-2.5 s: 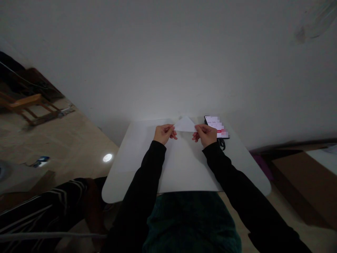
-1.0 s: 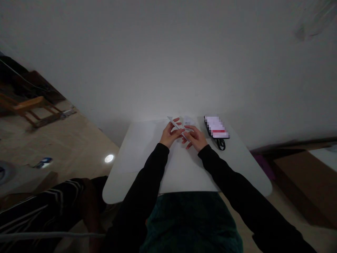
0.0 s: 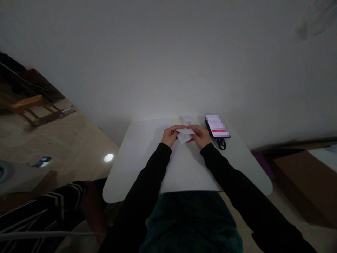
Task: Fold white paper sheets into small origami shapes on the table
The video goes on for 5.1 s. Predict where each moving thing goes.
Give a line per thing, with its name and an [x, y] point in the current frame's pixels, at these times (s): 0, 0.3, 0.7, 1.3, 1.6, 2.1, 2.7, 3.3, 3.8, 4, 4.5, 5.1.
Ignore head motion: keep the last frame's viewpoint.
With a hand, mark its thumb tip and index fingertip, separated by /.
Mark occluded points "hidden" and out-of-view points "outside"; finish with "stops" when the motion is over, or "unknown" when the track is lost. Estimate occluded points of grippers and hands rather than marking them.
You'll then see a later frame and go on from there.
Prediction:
folded white paper: [184, 135] [183, 133] [185, 130] [184, 133] [183, 135] [182, 138] [183, 141] [184, 143] [184, 144] [184, 144] [185, 131] [182, 131]
left hand: [182, 132]/[184, 127] [177, 132]/[173, 129] [176, 127]/[177, 128] [184, 131]/[183, 130] [183, 131]/[180, 128] [185, 135]/[181, 131] [186, 134]/[181, 134] [186, 137]/[182, 135] [187, 137]/[182, 136] [187, 137]/[182, 136] [185, 131]/[181, 130] [174, 125]/[176, 129]
right hand: [188, 133]/[186, 129] [187, 135]/[186, 130] [190, 133]/[188, 127] [192, 129]/[191, 128] [190, 131]/[190, 133] [188, 133]/[187, 134] [187, 133]/[187, 135] [187, 133]/[187, 134] [187, 133]/[189, 134] [187, 133]/[188, 134] [192, 130]/[194, 129] [185, 134]/[183, 138]

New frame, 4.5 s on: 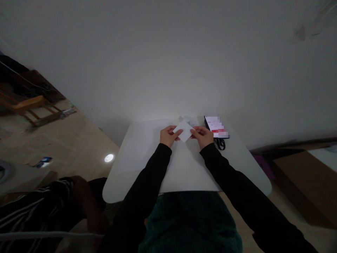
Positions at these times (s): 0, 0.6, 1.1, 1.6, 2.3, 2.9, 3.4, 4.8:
folded white paper: [184, 131] [181, 131] [181, 139] [179, 140] [178, 145] [182, 131] [183, 132] [187, 135]
left hand: [184, 131]/[180, 129] [174, 125]/[176, 128] [180, 128]/[179, 131] [178, 127]/[176, 135] [183, 134]/[180, 138] [181, 130]/[180, 131] [182, 131]/[181, 131] [187, 141]/[186, 136]
right hand: [191, 130]/[193, 129] [184, 134]/[183, 138] [184, 134]/[183, 136] [182, 139]/[183, 140] [180, 140]/[184, 146] [184, 136]/[185, 134] [188, 131]/[189, 131] [193, 129]/[193, 130]

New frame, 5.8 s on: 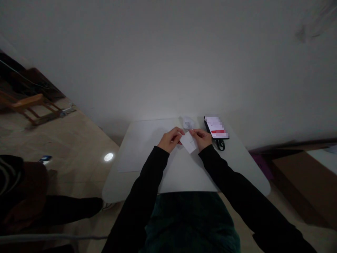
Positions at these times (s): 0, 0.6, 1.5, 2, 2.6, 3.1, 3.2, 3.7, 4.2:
folded white paper: [189, 142] [184, 165] [181, 166] [183, 167] [183, 167] [184, 169] [186, 169] [184, 165] [185, 169]
left hand: [183, 137]/[185, 135] [183, 177]/[182, 167] [177, 163]/[176, 159] [178, 165]/[181, 161] [179, 163]/[182, 161] [178, 164]/[184, 161] [178, 164]/[184, 161] [181, 165]/[183, 161] [182, 164]/[183, 161]
right hand: [190, 131]/[190, 133] [190, 176]/[186, 166] [187, 161]/[191, 163] [188, 161]/[192, 164] [190, 161]/[192, 164] [191, 161]/[192, 161] [195, 166]/[192, 163] [188, 179]/[180, 170] [194, 176]/[190, 165]

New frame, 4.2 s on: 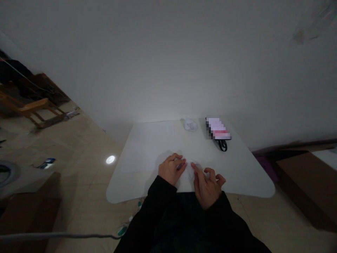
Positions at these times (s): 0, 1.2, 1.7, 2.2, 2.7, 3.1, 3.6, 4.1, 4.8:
folded white paper: [189, 169] [183, 172] [183, 171] [187, 188] [178, 131] [177, 134] [178, 132] [178, 128] [175, 129]
left hand: [185, 164]/[186, 162] [177, 167]/[185, 162] [167, 172]/[181, 167] [174, 153]/[182, 150] [180, 129]/[173, 118] [174, 137]/[177, 132] [175, 134]/[175, 132] [174, 128]/[172, 130] [176, 131]/[175, 132]
right hand: [197, 176]/[193, 165] [193, 177]/[184, 165] [194, 183]/[187, 167] [202, 190]/[195, 185] [180, 130]/[181, 132] [182, 132]/[182, 129] [182, 134]/[181, 132] [183, 129]/[184, 130] [182, 131]/[184, 131]

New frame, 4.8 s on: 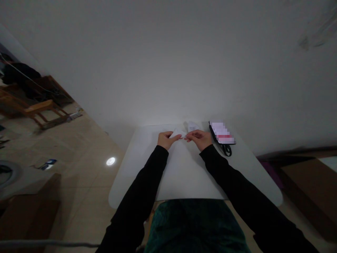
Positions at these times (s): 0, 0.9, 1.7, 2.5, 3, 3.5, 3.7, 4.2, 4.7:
folded white paper: [179, 133] [180, 132] [181, 136] [184, 136] [189, 135] [191, 133] [191, 131] [185, 131] [187, 132]
left hand: [181, 136]/[179, 137] [181, 134]/[174, 138] [185, 137]/[176, 136] [187, 139]/[177, 135] [188, 139]/[181, 135] [185, 137]/[183, 132] [182, 132]/[182, 133] [183, 134]/[178, 134] [183, 135]/[181, 136]
right hand: [187, 135]/[188, 136] [188, 134]/[190, 134] [187, 136]/[189, 137] [189, 133]/[190, 138] [192, 132]/[193, 135] [196, 128]/[197, 131] [197, 127]/[197, 130] [191, 133]/[192, 133] [192, 131]/[193, 131]

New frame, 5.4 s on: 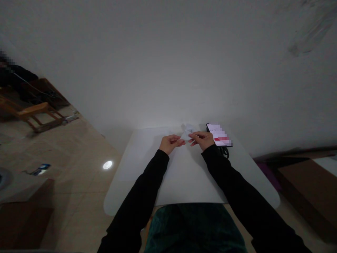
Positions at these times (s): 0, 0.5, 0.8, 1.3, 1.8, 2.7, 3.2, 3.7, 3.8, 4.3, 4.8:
folded white paper: [186, 136] [186, 136] [186, 136] [185, 136] [187, 135] [185, 133] [180, 138] [177, 144] [176, 144] [177, 145] [181, 145]
left hand: [183, 141]/[182, 140] [183, 138]/[178, 140] [183, 138]/[177, 141] [183, 139]/[175, 142] [182, 139]/[172, 142] [181, 136]/[180, 136] [177, 133]/[178, 132] [176, 134]/[177, 143] [174, 134]/[177, 143] [176, 134]/[180, 141] [180, 136]/[181, 144]
right hand: [190, 135]/[190, 135] [190, 133]/[190, 134] [190, 133]/[190, 134] [190, 133]/[190, 134] [193, 131]/[192, 132] [192, 131]/[192, 132] [183, 140]/[185, 141] [179, 145]/[180, 152] [179, 145]/[181, 152] [178, 146]/[183, 154] [182, 142]/[186, 152]

